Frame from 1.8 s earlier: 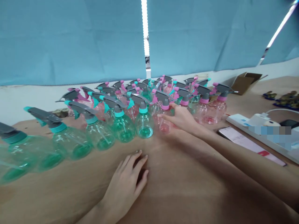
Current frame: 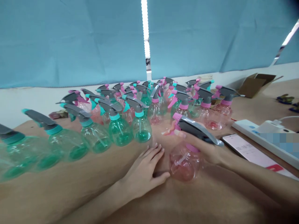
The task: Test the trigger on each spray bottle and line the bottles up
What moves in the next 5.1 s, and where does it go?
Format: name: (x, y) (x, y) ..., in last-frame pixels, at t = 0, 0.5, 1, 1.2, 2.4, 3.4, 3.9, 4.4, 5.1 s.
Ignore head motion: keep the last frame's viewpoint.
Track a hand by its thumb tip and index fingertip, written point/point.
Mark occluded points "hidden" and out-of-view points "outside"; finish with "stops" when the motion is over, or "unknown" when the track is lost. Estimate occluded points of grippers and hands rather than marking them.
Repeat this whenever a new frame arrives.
pale pink spray bottle: (187, 153) (189, 154) (185, 148) (186, 148) (186, 148) (190, 146) stops
left hand: (169, 176)/(166, 150) (166, 171)/(166, 152) stops
right hand: (175, 135)/(172, 140) (182, 137)/(177, 139) (173, 135)/(174, 138) (173, 138)/(174, 139) (181, 139)/(179, 137) (184, 138)/(189, 142) (181, 138)/(186, 138) (181, 139)/(185, 138) (183, 140)/(184, 140)

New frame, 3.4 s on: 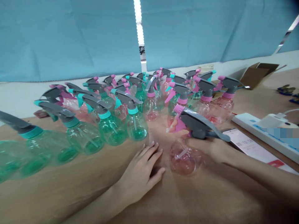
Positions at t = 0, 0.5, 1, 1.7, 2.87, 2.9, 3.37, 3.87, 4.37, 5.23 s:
right hand: (182, 138)/(188, 143) (179, 138)/(185, 138) (179, 139)/(183, 138) (181, 140)/(182, 140) (184, 140)/(195, 140) (183, 140)/(195, 139) (179, 140)/(174, 136) (180, 140)/(175, 134) (181, 142)/(177, 138) unknown

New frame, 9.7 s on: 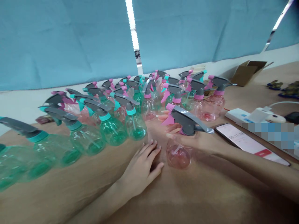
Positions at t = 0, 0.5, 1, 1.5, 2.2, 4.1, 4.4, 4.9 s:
pale pink spray bottle: (182, 142) (184, 143) (173, 131) (157, 118) (155, 115) stops
darker pink spray bottle: (176, 104) (176, 104) (176, 104) (176, 104) (176, 104) (197, 168) (188, 174) (174, 139)
left hand: (161, 164)/(161, 148) (162, 164)/(161, 148) (157, 163)/(158, 152) (156, 163)/(157, 153) (156, 162)/(159, 154) (197, 192)/(185, 148) (193, 196)/(180, 144) (165, 175)/(161, 146)
right hand: (168, 136)/(169, 136) (175, 147)/(176, 132) (174, 141)/(177, 124) (157, 124)/(161, 111) (164, 119)/(166, 109) unknown

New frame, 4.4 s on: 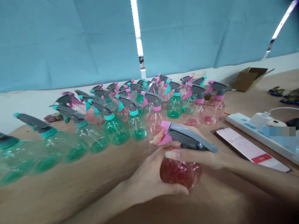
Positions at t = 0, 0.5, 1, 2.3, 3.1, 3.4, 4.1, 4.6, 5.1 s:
darker pink spray bottle: (182, 162) (171, 132) (171, 130) (174, 132) (171, 129) (170, 128) (169, 128) (171, 131) (170, 131)
left hand: (191, 194)/(180, 144) (165, 175)/(161, 146) (164, 173)/(161, 150) (163, 171)/(161, 150) stops
right hand: (169, 155)/(157, 142) (169, 127)/(175, 132) (173, 125)/(171, 129) (172, 129)/(172, 132) (170, 125)/(166, 127) (170, 125)/(170, 132) (168, 125)/(167, 131) (168, 128)/(165, 128) (167, 133)/(167, 134)

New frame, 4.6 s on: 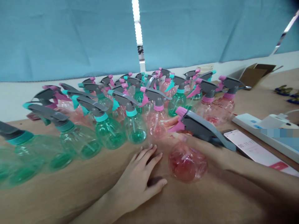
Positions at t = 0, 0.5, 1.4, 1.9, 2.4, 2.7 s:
right hand: (175, 135)/(170, 135) (173, 141)/(173, 142) unknown

